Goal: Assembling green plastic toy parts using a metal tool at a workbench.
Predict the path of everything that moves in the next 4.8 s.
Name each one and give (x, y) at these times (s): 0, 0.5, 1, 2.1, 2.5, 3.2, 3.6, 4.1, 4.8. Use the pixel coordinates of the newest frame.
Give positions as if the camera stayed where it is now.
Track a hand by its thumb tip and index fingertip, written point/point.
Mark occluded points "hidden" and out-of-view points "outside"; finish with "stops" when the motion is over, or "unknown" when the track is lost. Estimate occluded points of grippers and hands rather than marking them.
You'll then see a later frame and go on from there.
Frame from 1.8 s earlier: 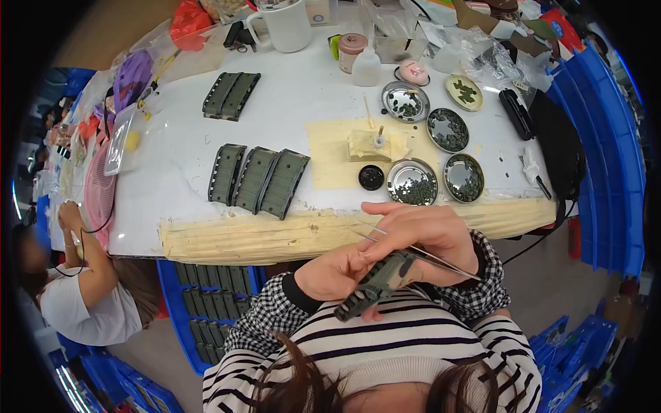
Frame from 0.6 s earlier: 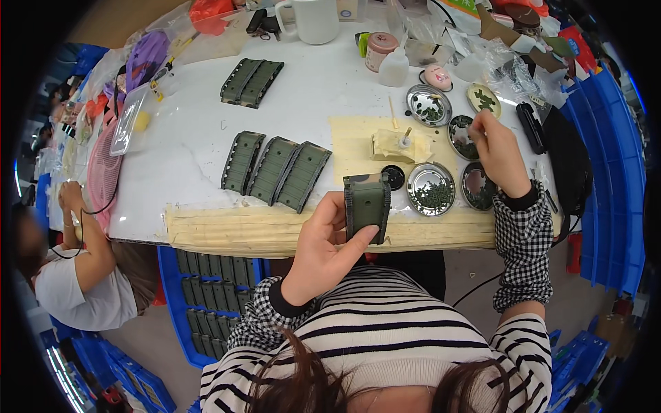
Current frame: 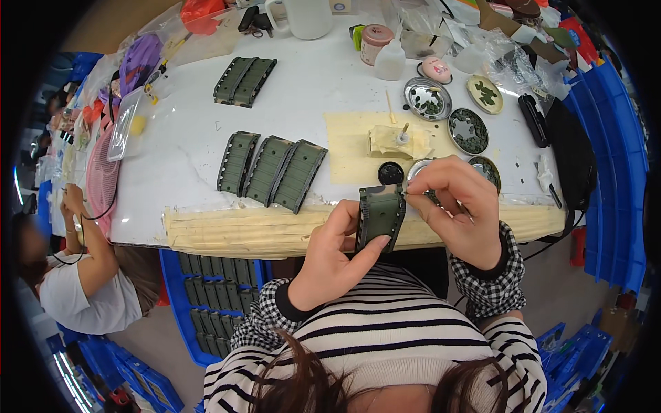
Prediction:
metal tweezers: (454, 204) (451, 222) (443, 254) (491, 185) (490, 182) (424, 274) (442, 250) (425, 250) (418, 264)
left hand: (383, 238)/(375, 214) (385, 243)/(378, 218) (387, 244)/(376, 221) (388, 239)/(374, 190) (386, 236)/(369, 179) (380, 228)/(386, 226) (380, 226)/(353, 169) (374, 229)/(376, 181) (373, 231)/(378, 185)
right hand: (417, 200)/(415, 185) (416, 196)/(416, 183) (424, 221)/(410, 191) (483, 184)/(487, 178) (483, 182)/(486, 173) (411, 239)/(398, 219) (412, 211)/(415, 195) (407, 210)/(404, 190) (409, 222)/(397, 197)

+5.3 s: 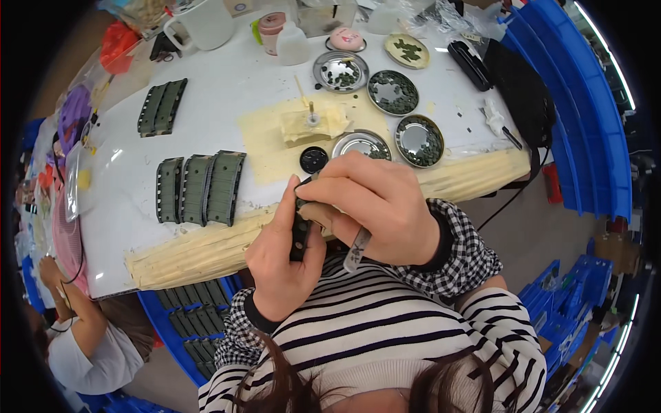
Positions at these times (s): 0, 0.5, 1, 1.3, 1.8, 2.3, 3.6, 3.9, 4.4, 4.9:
green toy tank chassis: (302, 222) (310, 218) (294, 208) (280, 218) (282, 220) (290, 221) (279, 211) (278, 211) (256, 206) (268, 209)
metal tweezers: (358, 248) (422, 202) (403, 186) (378, 120) (421, 140) (375, 145) (369, 160) (372, 157) (366, 146) (360, 232)
left hand: (312, 222)/(292, 176) (317, 233)/(296, 196) (304, 226)/(286, 195) (282, 210)/(283, 179) (268, 192)/(304, 168) (276, 193)/(306, 167) (309, 219)/(295, 169) (308, 218)/(295, 168) (258, 204)/(273, 168) (290, 220)/(278, 181)
right hand: (321, 212)/(312, 191) (359, 180)/(355, 160) (350, 168)/(335, 151) (345, 113)/(340, 95) (350, 113)/(351, 108) (323, 132)/(322, 130) (315, 147)/(314, 143) (318, 142)/(317, 138) (326, 138)/(317, 115) (316, 202)/(293, 177)

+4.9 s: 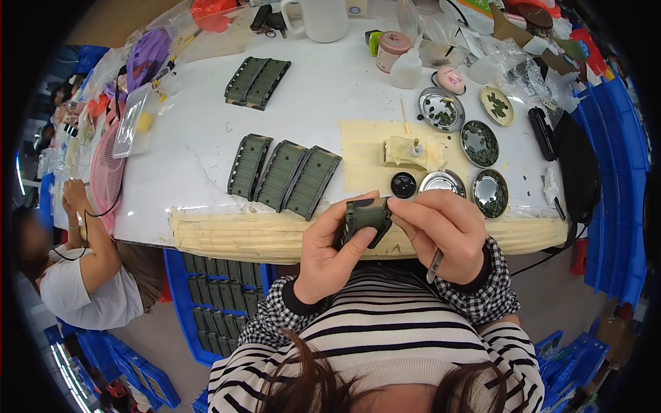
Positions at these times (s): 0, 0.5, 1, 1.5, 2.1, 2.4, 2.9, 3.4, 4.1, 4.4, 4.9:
green toy tank chassis: (366, 221) (211, 193) (222, 168) stops
green toy tank chassis: (245, 80) (245, 80) (245, 80) (252, 78) (335, 203) (379, 221) (385, 225) (386, 225) (357, 210) (337, 216) (337, 212)
metal tweezers: (436, 262) (500, 224) (514, 228) (489, 206) (482, 201) (475, 248) (462, 247) (458, 233) (466, 207) (447, 195) (462, 241)
left hand: (372, 234)/(369, 195) (233, 187)/(189, 165) (235, 119)/(217, 116) (252, 92)/(241, 106) (329, 200)/(329, 172) (380, 214)/(390, 219) (379, 206)/(393, 223) (379, 205)/(397, 219) (364, 215)/(318, 161) (347, 221)/(337, 175) (339, 204)/(332, 174)
right hand: (402, 224)/(396, 200) (469, 194)/(467, 182) (568, 240)/(494, 197) (471, 201)/(473, 182) (457, 192)/(459, 184) (434, 244)/(438, 220) (419, 255)/(420, 228) (423, 228)/(414, 217) (440, 196)/(430, 191) (416, 189)/(418, 183) (430, 234)/(420, 224)

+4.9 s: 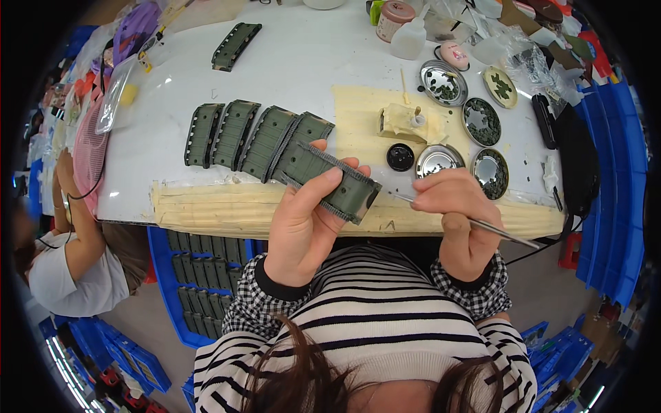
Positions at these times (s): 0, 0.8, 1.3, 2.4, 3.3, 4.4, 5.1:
green toy tank chassis: (329, 182) (338, 182) (339, 185) (351, 191) (351, 191) (354, 191) (365, 189)
metal tweezers: (467, 220) (456, 223) (455, 234) (456, 254) (458, 255) (506, 223) (481, 182)
left hand: (332, 173)/(326, 142) (340, 170)/(332, 145) (342, 173)/(339, 146) (350, 179)/(358, 154) (350, 182)/(358, 153) (356, 188)/(356, 151) (368, 185)/(347, 133)
right hand: (433, 210)/(422, 198) (410, 220)/(405, 199) (403, 234)/(401, 208) (416, 257)/(410, 225) (413, 269)/(410, 231) (473, 212)/(464, 201) (456, 173)/(455, 168)

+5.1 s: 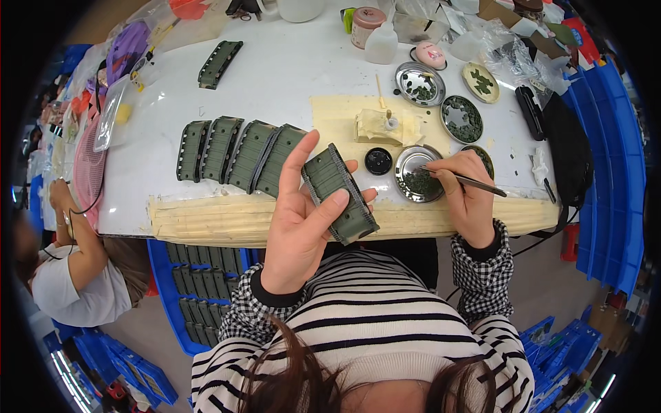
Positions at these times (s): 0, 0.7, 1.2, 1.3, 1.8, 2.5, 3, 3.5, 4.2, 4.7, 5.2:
green toy tank chassis: (339, 194) (346, 200) (368, 199) (370, 201) (376, 209) (370, 205) (319, 171) (331, 168) (332, 169) stops
metal tweezers: (463, 180) (460, 178) (454, 229) (454, 230) (449, 224) (455, 212) (426, 170) (429, 220) (424, 220) (425, 229) (424, 242)
left hand: (342, 191)/(322, 142) (335, 187)/(349, 192) (365, 185)/(379, 196) (366, 187)/(379, 200) (359, 184)/(374, 200) (356, 183)/(378, 178) (309, 178)/(293, 132) (314, 170)/(304, 131) (316, 171)/(310, 133) (319, 174)/(309, 132) (321, 175)/(308, 126)
right hand: (437, 172)/(435, 167) (433, 171)/(433, 165) (409, 228)/(409, 200) (403, 236)/(403, 205) (401, 228)/(395, 206) (416, 203)/(404, 192) (397, 162)/(392, 159) (394, 216)/(380, 202) (387, 218)/(375, 201) (383, 222)/(374, 205) (383, 241)/(377, 213)

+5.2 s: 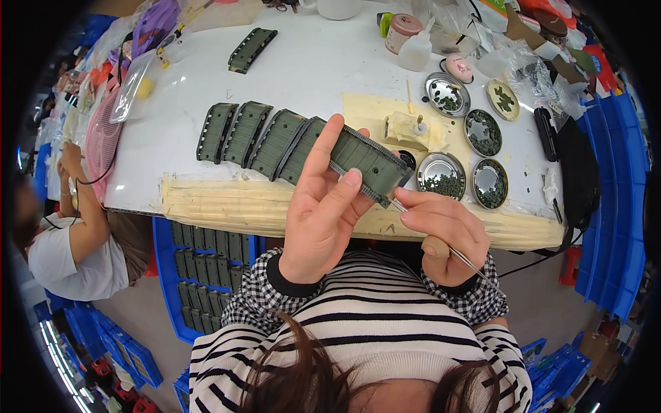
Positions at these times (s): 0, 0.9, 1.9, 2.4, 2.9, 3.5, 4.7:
green toy tank chassis: (367, 166) (368, 167) (398, 195) (398, 204) (376, 210) (376, 214) (365, 216)
metal tweezers: (444, 244) (447, 245) (449, 206) (450, 215) (462, 247) (460, 268) (506, 133)
left hand: (352, 169)/(341, 120) (354, 168)/(347, 119) (364, 178)/(396, 193) (368, 237)/(366, 158) (373, 217)/(393, 167) (361, 216)/(396, 176) (347, 201)/(373, 175)
right hand: (405, 239)/(404, 212) (410, 248)/(409, 213) (412, 200)/(415, 171) (413, 207)/(417, 181) (427, 255)/(444, 210) (420, 267)/(431, 236) (502, 137)/(502, 134)

